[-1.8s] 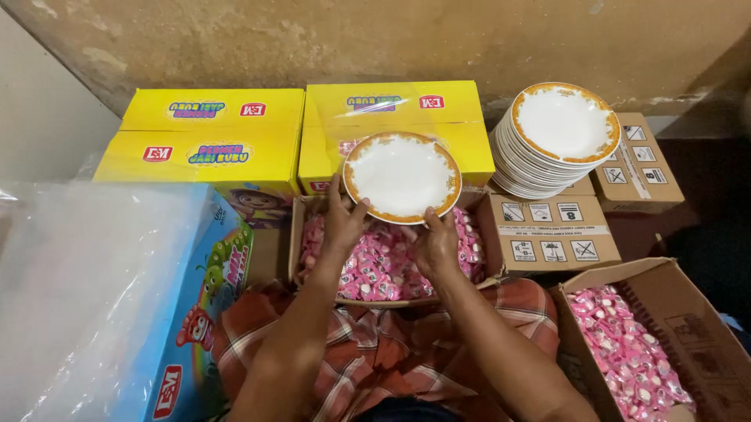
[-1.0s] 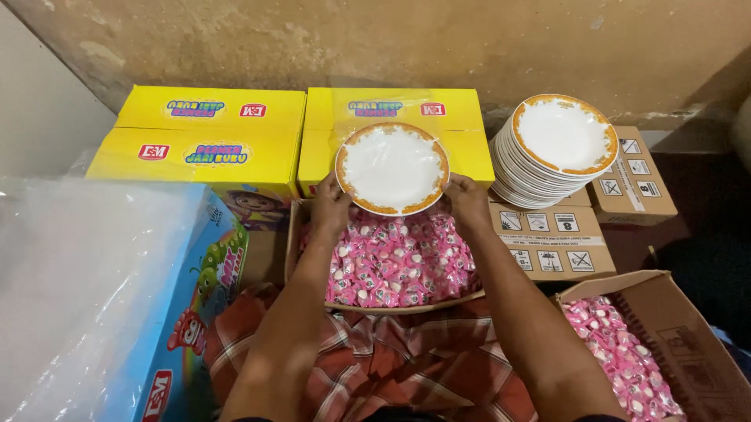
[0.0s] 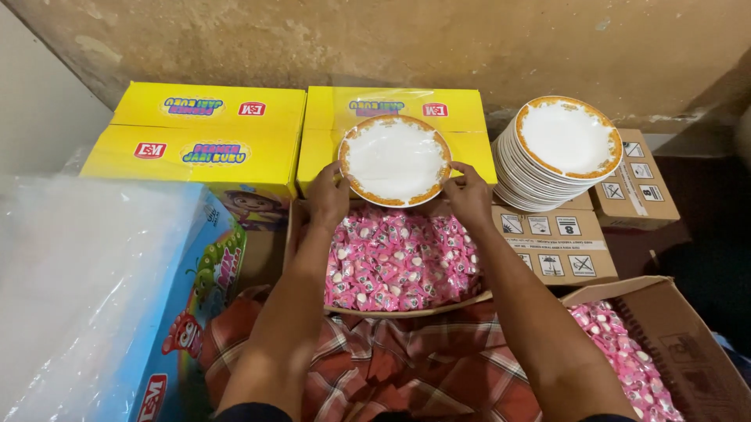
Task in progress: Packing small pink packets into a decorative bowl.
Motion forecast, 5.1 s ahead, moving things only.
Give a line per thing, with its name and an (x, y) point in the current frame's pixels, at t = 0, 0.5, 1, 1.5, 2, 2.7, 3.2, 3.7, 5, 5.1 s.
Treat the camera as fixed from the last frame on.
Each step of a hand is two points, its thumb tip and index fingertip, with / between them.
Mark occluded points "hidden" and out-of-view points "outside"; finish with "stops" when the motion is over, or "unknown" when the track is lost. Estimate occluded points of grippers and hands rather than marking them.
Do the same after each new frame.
left hand: (348, 177)/(340, 163) (357, 188)/(338, 162) (346, 191)/(334, 171) (351, 192)/(336, 168) (349, 194)/(332, 164) (348, 191)/(331, 170) (345, 188)/(329, 167) (350, 190)/(331, 177) (338, 302)/(339, 293) (335, 302)/(337, 296)
right hand: (445, 184)/(450, 167) (431, 192)/(454, 166) (432, 195)/(458, 170) (431, 197)/(458, 168) (431, 197)/(455, 166) (427, 194)/(454, 165) (428, 191)/(456, 163) (433, 189)/(462, 169) (429, 284)/(430, 266) (427, 285)/(430, 267)

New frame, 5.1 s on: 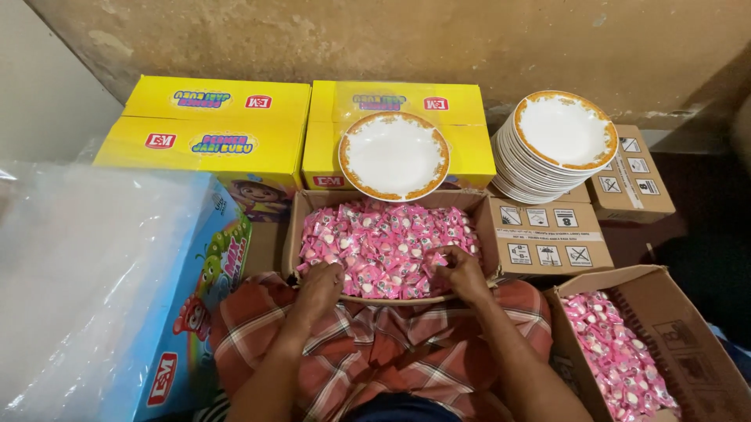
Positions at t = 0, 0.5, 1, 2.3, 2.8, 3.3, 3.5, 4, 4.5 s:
small bunch of pink packets: hidden hidden (328, 263) (386, 172) (386, 172) (386, 172) (386, 172) (386, 172) hidden
small bunch of pink packets: hidden (447, 259) (448, 255) (405, 167) stops
small bunch of pink packets: hidden hidden hidden hidden hidden hidden (349, 255) (349, 252) (380, 180)
small bunch of pink packets: hidden hidden hidden hidden hidden hidden (421, 267) (429, 251) (434, 175)
left hand: (339, 289)/(341, 283) (341, 291)/(345, 275) (328, 264)/(328, 257) (360, 218)/(358, 217) (358, 270)/(358, 258) (359, 274)/(359, 257) (352, 267)/(355, 246) (350, 252)/(350, 238) (383, 186)/(383, 172)
right hand: (428, 271)/(431, 254) (442, 266)/(446, 250) (440, 260)/(448, 247) (443, 225)/(444, 224) (418, 272)/(418, 260) (415, 273)/(414, 263) (420, 264)/(419, 258) (435, 249)/(438, 246) (435, 180)/(441, 179)

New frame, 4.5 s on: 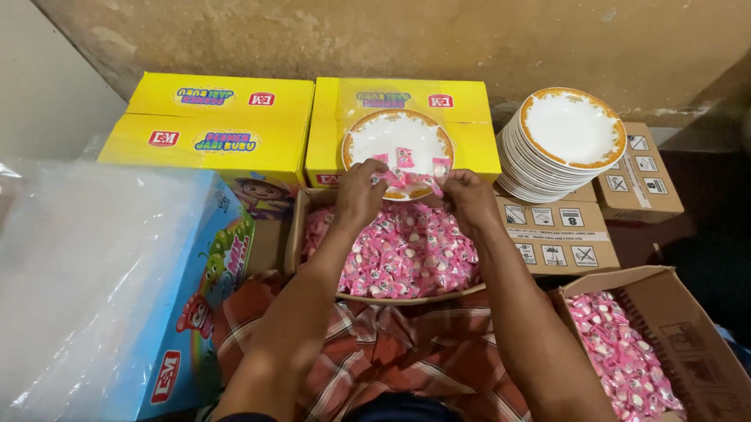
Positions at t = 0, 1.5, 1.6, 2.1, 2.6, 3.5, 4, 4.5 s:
small bunch of pink packets: hidden hidden hidden (330, 263) (328, 258) (395, 173) hidden hidden
small bunch of pink packets: hidden hidden hidden (446, 261) (447, 262) (425, 171) hidden hidden
left hand: (387, 185)/(387, 171) (349, 282)/(353, 268) (347, 275)/(350, 270) (339, 262)/(340, 254) (339, 260)/(330, 246) (398, 178)/(399, 163) (355, 261)/(344, 248) (362, 283)/(356, 261)
right hand: (440, 179)/(445, 178) (442, 263)/(436, 248) (436, 264)/(429, 251) (447, 267)/(441, 250) (440, 264)/(436, 252) (430, 182)/(430, 157) (438, 260)/(443, 247) (430, 264)/(427, 253)

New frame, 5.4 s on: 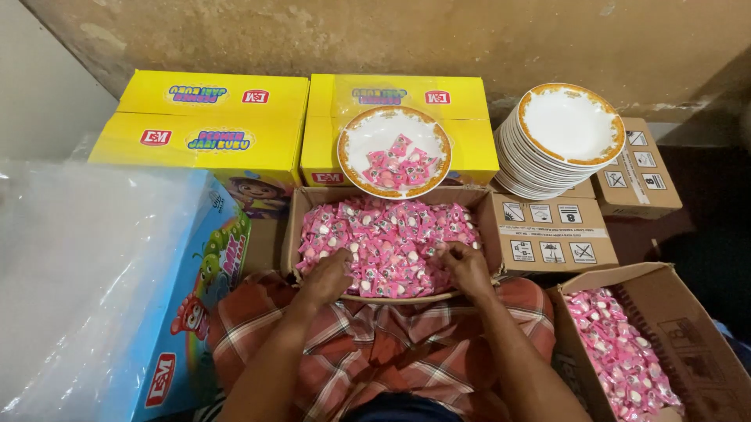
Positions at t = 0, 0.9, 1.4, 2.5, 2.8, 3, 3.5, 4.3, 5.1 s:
small bunch of pink packets: hidden (325, 233) (369, 176) hidden hidden hidden hidden hidden hidden
small bunch of pink packets: hidden (434, 256) (433, 175) hidden hidden hidden hidden hidden hidden
small bunch of pink packets: hidden hidden hidden hidden hidden hidden (349, 266) (381, 167) hidden
small bunch of pink packets: hidden hidden hidden hidden hidden hidden (452, 250) (422, 167) hidden
left hand: (349, 282)/(351, 263) (333, 232)/(329, 223) (375, 173)/(365, 164) (357, 280)/(362, 267) (355, 271)/(358, 264) (359, 287)/(362, 275) (348, 266)/(349, 258) (375, 173)/(374, 167) (395, 188)/(388, 171)
right hand: (436, 251)/(433, 251) (430, 262)/(431, 255) (424, 188)/(426, 179) (429, 274)/(423, 266) (430, 270)/(427, 261) (440, 257)/(437, 247) (455, 247)/(457, 238) (429, 172)/(427, 165) (398, 177)/(401, 170)

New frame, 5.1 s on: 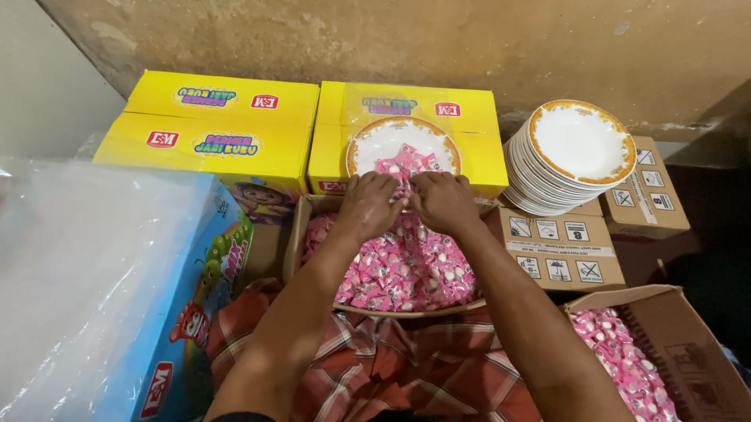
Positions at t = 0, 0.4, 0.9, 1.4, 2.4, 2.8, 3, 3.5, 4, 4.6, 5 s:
small bunch of pink packets: hidden hidden hidden hidden hidden (345, 264) (361, 223) (397, 181) hidden hidden hidden
small bunch of pink packets: hidden hidden hidden hidden hidden (466, 266) (460, 230) (440, 183) hidden hidden hidden
left hand: (405, 202)/(398, 185) (396, 199)/(388, 186) (370, 257)/(360, 250) (361, 284)/(364, 274) (364, 286)/(368, 278) (354, 267)/(351, 266) (369, 226)/(366, 221) (391, 191)/(395, 169) (394, 208)/(393, 193) (373, 292)/(379, 279) (359, 275)/(363, 266)
right hand: (409, 192)/(412, 183) (407, 200)/(406, 196) (444, 243)/(445, 240) (435, 289)/(435, 277) (462, 266)/(460, 268) (461, 266)/(463, 261) (455, 237)/(459, 231) (445, 190)/(445, 172) (440, 207)/(437, 196) (427, 292)/(425, 278) (445, 274)/(446, 256)

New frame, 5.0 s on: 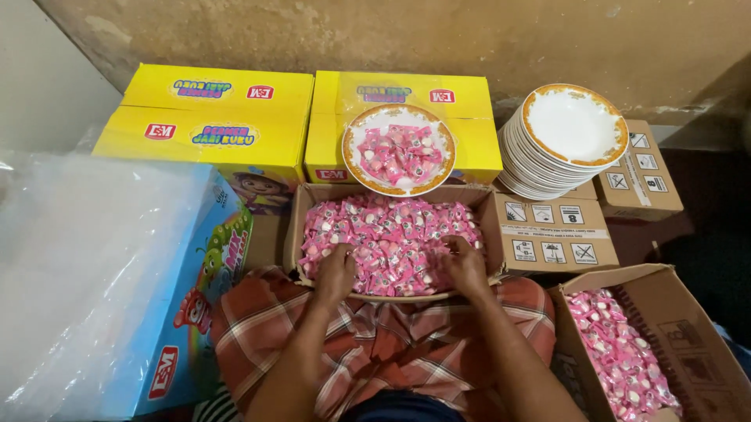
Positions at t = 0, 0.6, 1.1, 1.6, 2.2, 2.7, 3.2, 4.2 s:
small bunch of pink packets: hidden (343, 248) (381, 173) hidden hidden hidden hidden hidden
small bunch of pink packets: hidden (454, 248) (425, 168) hidden hidden hidden hidden hidden
left hand: (356, 261)/(360, 253) (340, 249)/(342, 243) (376, 184)/(378, 174) (389, 193)/(387, 175) (380, 184)/(385, 166) (378, 280)/(367, 254) (356, 269)/(362, 256) (352, 263)/(350, 253)
right hand: (440, 258)/(441, 241) (444, 252)/(446, 243) (425, 178)/(430, 162) (416, 188)/(409, 171) (384, 176)/(389, 163) (415, 277)/(421, 256) (430, 271)/(425, 259) (429, 281)/(427, 272)

